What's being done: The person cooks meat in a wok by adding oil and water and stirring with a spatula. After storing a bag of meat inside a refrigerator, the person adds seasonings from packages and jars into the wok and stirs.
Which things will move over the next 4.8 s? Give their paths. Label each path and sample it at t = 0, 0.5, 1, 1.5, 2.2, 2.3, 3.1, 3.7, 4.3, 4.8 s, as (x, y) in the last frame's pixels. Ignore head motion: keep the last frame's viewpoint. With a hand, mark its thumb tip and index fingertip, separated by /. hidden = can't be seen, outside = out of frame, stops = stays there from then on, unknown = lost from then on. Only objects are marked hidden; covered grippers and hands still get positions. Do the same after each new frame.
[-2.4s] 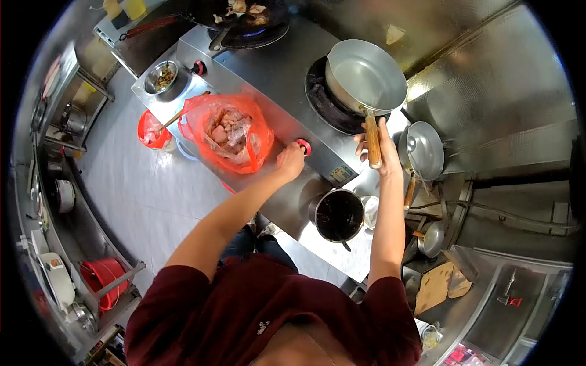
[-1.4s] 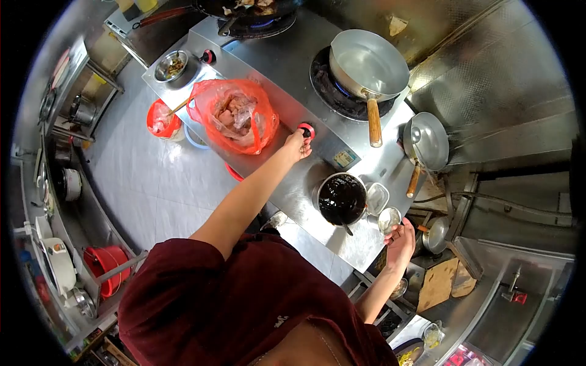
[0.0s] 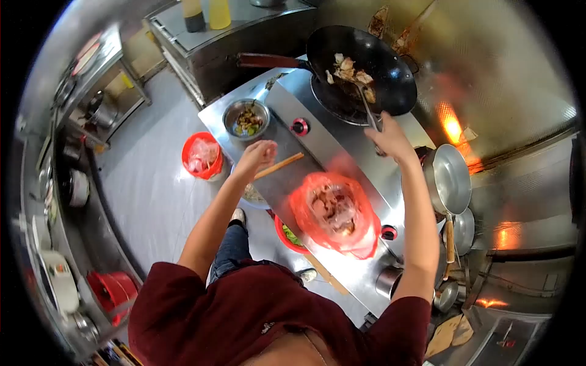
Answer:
metal spatula: (369, 112) (371, 99) (382, 75) (360, 74) (364, 94) (376, 89) hidden hidden (374, 83) (367, 67)
left hand: (267, 144)/(272, 147) (235, 122)/(241, 127) (218, 93)/(223, 97) (224, 84)/(227, 89) (212, 90)/(216, 94) (213, 89)/(216, 94) (213, 86)/(215, 91) (213, 82)/(215, 87) (208, 83)/(211, 88) (220, 108)/(220, 113)
right hand: (378, 129)/(391, 113) (386, 131)/(390, 117) (387, 100)/(393, 93) (368, 97)/(375, 90) (381, 126)/(383, 113) (391, 123)/(394, 107) (430, 99)/(433, 109) (394, 89)/(409, 101) (383, 97)/(391, 109) (387, 84)/(385, 75)

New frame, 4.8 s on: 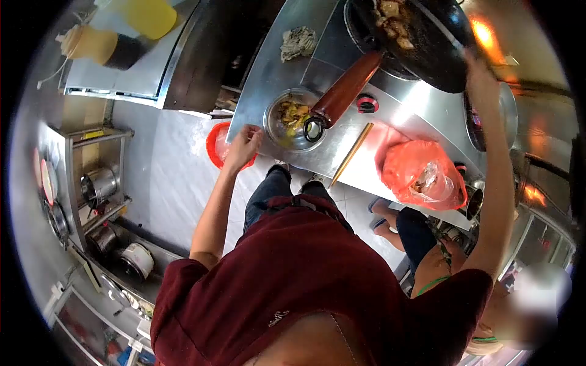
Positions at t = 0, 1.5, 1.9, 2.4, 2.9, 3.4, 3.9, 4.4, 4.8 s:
metal spatula: (440, 26) (446, 78) (452, 101) stops
red plastic bag of meat: (423, 174) (423, 174) (423, 174) (420, 176) (413, 172) (416, 174) (417, 177) (425, 185) (422, 183)
pale piece of raw meat: hidden hidden hidden hidden hidden hidden hidden (399, 158) (413, 166)
left hand: (259, 131)/(258, 131) (239, 120)/(241, 117) (352, 152)/(352, 146) (415, 174)/(416, 168) (412, 162)/(408, 157) (416, 163)/(409, 157) (404, 168)/(410, 160) (418, 172)/(414, 165) (440, 189)/(437, 184)
right hand: (479, 69)/(474, 53) (465, 131)/(466, 111) (481, 187)/(481, 185) (422, 190)/(421, 187) (421, 171)/(421, 165) (413, 175)/(417, 164) (414, 179)/(417, 169) (437, 186)/(435, 179) (455, 193)/(446, 188)

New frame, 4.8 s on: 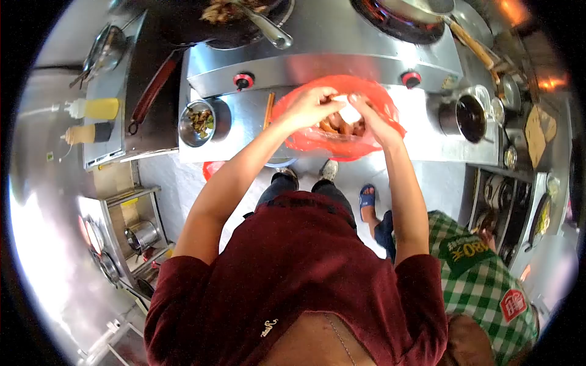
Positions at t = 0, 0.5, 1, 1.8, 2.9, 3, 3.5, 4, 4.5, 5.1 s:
metal spatula: (259, 20) (259, 20) (241, 7) (224, 13) (236, 10) (231, 7) outside (234, 13) (268, 23) (268, 23)
pale piece of raw meat: (346, 108) (223, 3) (231, 15) (231, 15) (231, 15) (231, 15) (231, 15) (231, 15) hidden hidden
left hand: (340, 107)/(340, 105) (181, 1)/(183, 1) (110, 113)/(117, 106) (128, 138)/(136, 134) (134, 130)/(142, 124) (134, 137)/(142, 131) (131, 151)/(137, 146) (140, 130)/(147, 127) (204, 136)/(212, 140) (363, 139)/(360, 146)
right hand: (354, 97)/(351, 100) (273, 26)/(279, 5) (275, 22)/(262, 2) (266, 16)/(257, 3) (263, 19)/outside (268, 25)/(274, 7) (280, 3)/outside (279, 36)/(267, 15) (505, 121)/(504, 109) (512, 85)/(514, 85)

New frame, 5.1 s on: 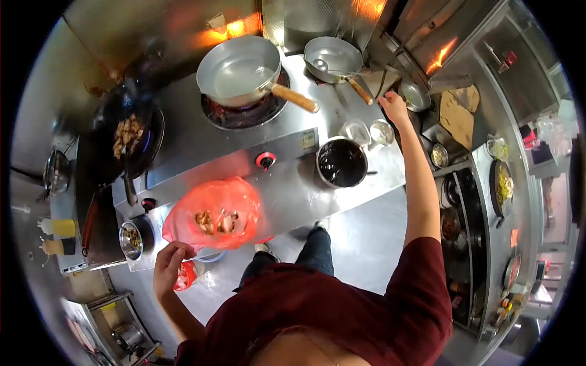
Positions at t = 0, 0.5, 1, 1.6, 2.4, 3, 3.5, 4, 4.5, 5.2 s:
aluminum saucepan with wooden handle: (333, 59) (333, 59) (333, 59) (333, 59) (333, 59) (333, 59) (338, 56) (392, 82) (447, 130) (498, 114)
steel ladle: (346, 74) (342, 69) (372, 68) (384, 79) (244, 103) (210, 113) (217, 124) (216, 113) (203, 110) (231, 110)
left hand: (183, 250)/(191, 253) (280, 213)/(283, 210) (302, 184)/(303, 183) (353, 150)/(354, 151) (244, 121)/(257, 124) (193, 139)/(195, 138) (194, 151)/(186, 148) (218, 140)/(212, 135) (196, 133)/(187, 123) (517, 62)/(516, 55)
right hand: (379, 97)/(386, 94) (354, 73)/(359, 77) (389, 80)/(390, 83) (415, 100)/(410, 100) (261, 128)/(258, 115) (372, 79)/(377, 85) (359, 81)/(361, 85) (426, 140)/(418, 140) (458, 197)/(449, 192) (500, 157)/(496, 156)

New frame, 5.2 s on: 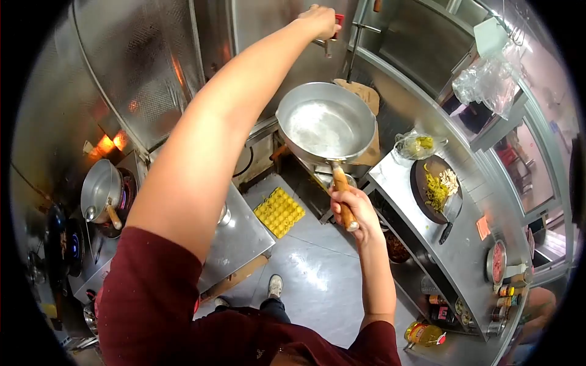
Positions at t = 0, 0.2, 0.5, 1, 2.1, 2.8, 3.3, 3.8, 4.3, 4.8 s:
aluminum saucepan with wooden handle: (326, 123) (325, 113) (320, 117) (321, 115) (322, 121) (320, 120) (321, 120) (314, 125) (129, 166) (50, 212)
red faucet handle: (337, 22) (345, 39) hidden hidden hidden hidden hidden hidden (296, 28) (296, 28)
left hand: (337, 19)/(333, 12) (344, 41)/(338, 35) (344, 45)/(338, 40) (337, 46)/(336, 43) (339, 46)/(336, 41) (340, 47)/(338, 42) (338, 47)/(336, 41) (335, 52)/(335, 44) (81, 310)/(88, 313) (89, 292)/(94, 294)
right hand: (335, 194)/(332, 193) (340, 178)/(337, 178) (341, 173)/(337, 175) (341, 170)/(338, 171) (341, 171)/(338, 173) (342, 170)/(338, 172) (342, 169)/(338, 172) (335, 182)/(333, 184) (140, 261)/(144, 255) (47, 258)/(50, 259)

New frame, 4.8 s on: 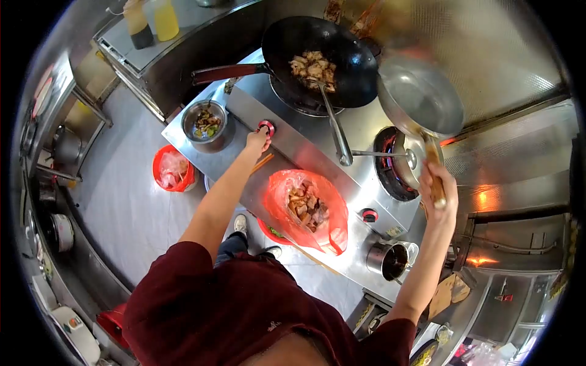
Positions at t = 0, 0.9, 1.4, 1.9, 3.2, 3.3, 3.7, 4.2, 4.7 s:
aluminum saucepan with wooden handle: (419, 97) (379, 51) (387, 49) (395, 51) (498, 162) (501, 181) (446, 205) (440, 202) (440, 202)
left hand: (266, 124)/(267, 133) (189, 158)/(192, 160) (200, 152)/(203, 153) (197, 154)/(201, 156) (206, 160)/(209, 160) (207, 161)/(210, 160) (212, 176)/(217, 180) (210, 158)/(215, 159) (263, 131)/(263, 140)
right hand: (432, 163)/(426, 164) (384, 94)/(386, 98) (394, 99)/(398, 104) (404, 96)/(405, 101) (494, 217)/(486, 211) (492, 234)/(485, 230) (442, 226)/(440, 223) (452, 219)/(450, 220) (334, 138)/(350, 124)

